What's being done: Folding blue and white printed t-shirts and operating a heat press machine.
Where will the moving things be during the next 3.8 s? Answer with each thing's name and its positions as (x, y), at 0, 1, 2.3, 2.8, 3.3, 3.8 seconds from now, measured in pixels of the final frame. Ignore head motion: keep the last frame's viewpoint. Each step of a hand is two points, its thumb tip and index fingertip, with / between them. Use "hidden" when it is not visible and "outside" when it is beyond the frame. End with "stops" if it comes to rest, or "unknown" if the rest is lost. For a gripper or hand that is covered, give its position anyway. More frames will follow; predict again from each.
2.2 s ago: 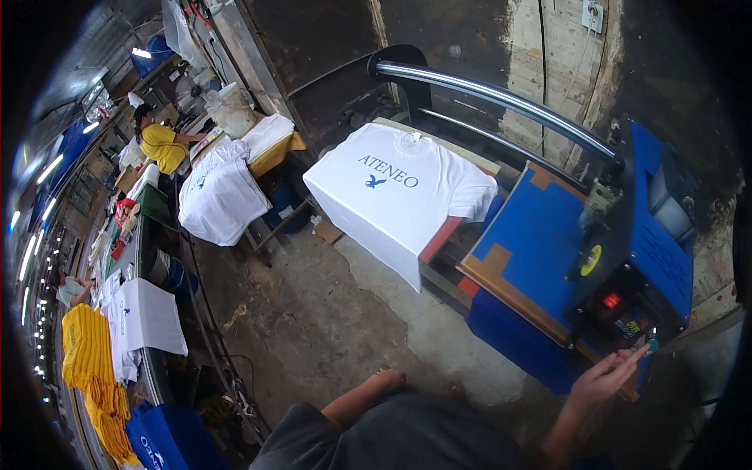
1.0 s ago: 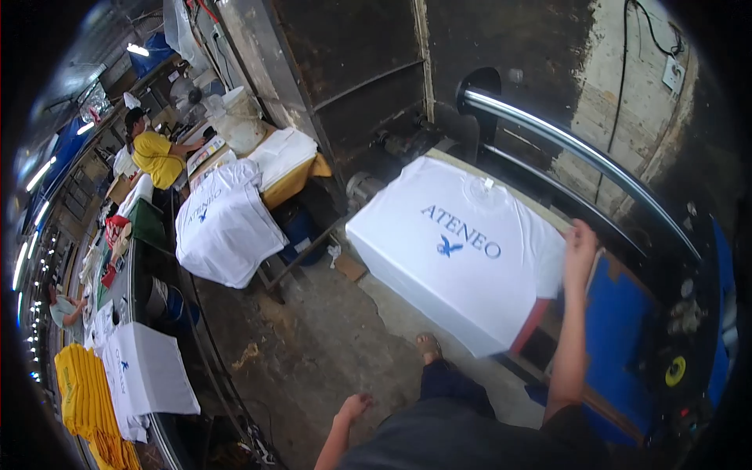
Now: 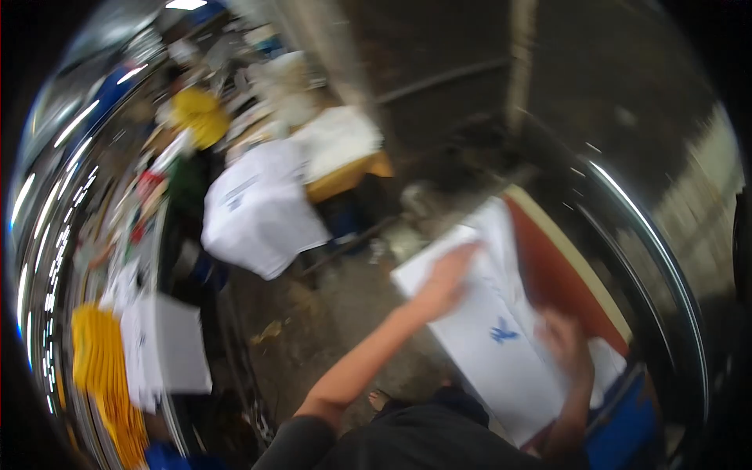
white ATENEO t-shirt: (493, 323) (278, 365) (182, 240) (149, 226) (166, 253) (181, 263)
left hand: (469, 287)/(476, 248) (230, 392)/(234, 375) (154, 267)/(159, 267) (111, 244)/(113, 247) (122, 260)/(124, 263) (136, 276)/(139, 278)
right hand: (538, 331)/(537, 315) (222, 339)/(224, 337) (149, 201)/(150, 203) (123, 186)/(124, 187) (128, 222)/(129, 222) (147, 265)/(140, 266)

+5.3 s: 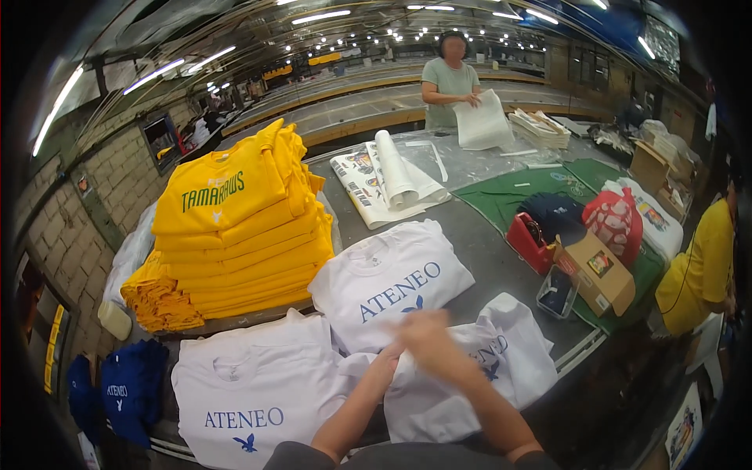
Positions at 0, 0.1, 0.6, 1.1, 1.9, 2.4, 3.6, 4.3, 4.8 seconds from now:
right hand: (412, 341)/(406, 326) (374, 364)/(364, 356) (448, 335)/(452, 323) (440, 335)/(448, 322) (434, 345)/(440, 330) (441, 338)/(445, 326) (440, 337)/(442, 326) (456, 327)/(457, 334) (465, 335)/(469, 335)

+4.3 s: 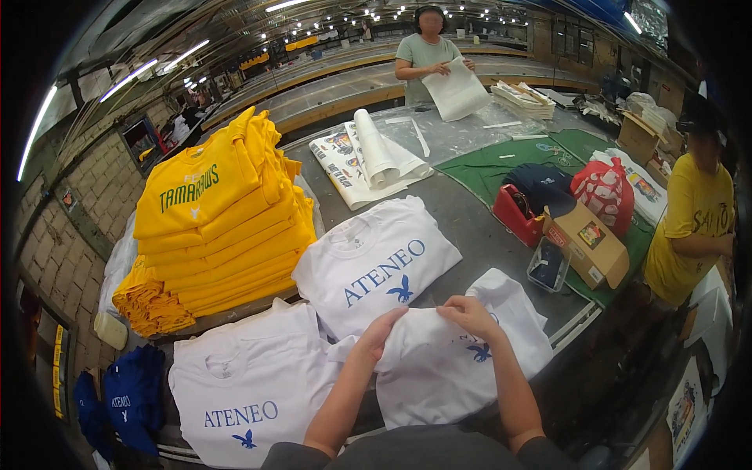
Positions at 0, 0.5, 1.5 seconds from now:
white ATENEO t-shirt: (456, 356) (454, 359) (550, 451)
left hand: (403, 309)/(419, 314) (402, 309)/(415, 316) (507, 386)/(516, 370)
right hand: (441, 308)/(443, 315) (451, 316)/(455, 316) outside/(605, 463)

